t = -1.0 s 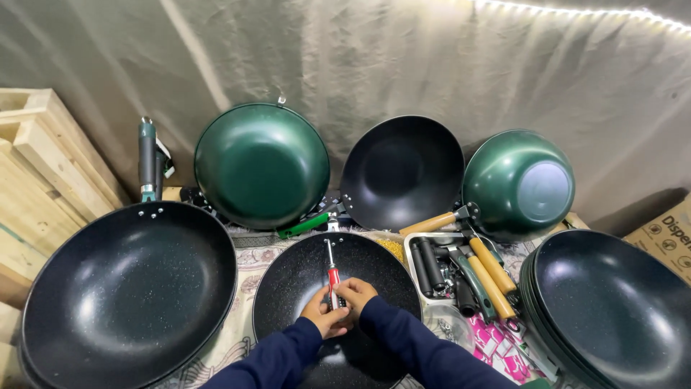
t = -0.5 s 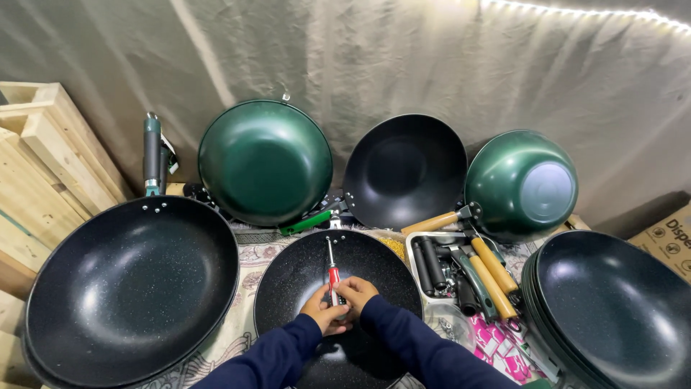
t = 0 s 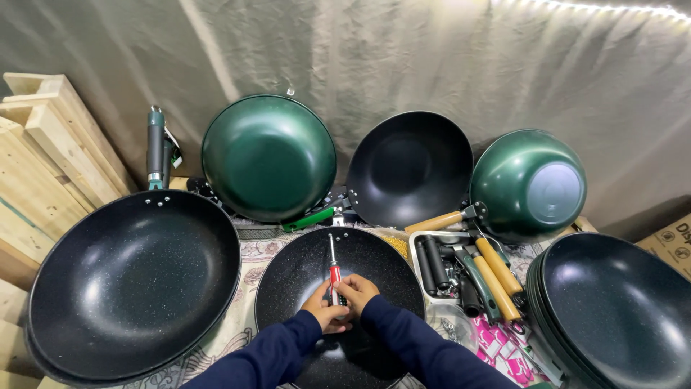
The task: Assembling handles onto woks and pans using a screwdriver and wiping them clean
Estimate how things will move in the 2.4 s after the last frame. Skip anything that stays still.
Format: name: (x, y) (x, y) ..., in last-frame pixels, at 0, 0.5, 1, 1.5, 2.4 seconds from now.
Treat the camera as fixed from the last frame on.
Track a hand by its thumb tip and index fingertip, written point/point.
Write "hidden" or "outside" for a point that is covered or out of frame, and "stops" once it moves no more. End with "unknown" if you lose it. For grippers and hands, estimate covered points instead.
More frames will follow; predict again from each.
left hand: (347, 310)/(334, 278) (347, 311)/(334, 276) (352, 323)/(342, 291) (347, 313)/(332, 284) (351, 308)/(345, 280)

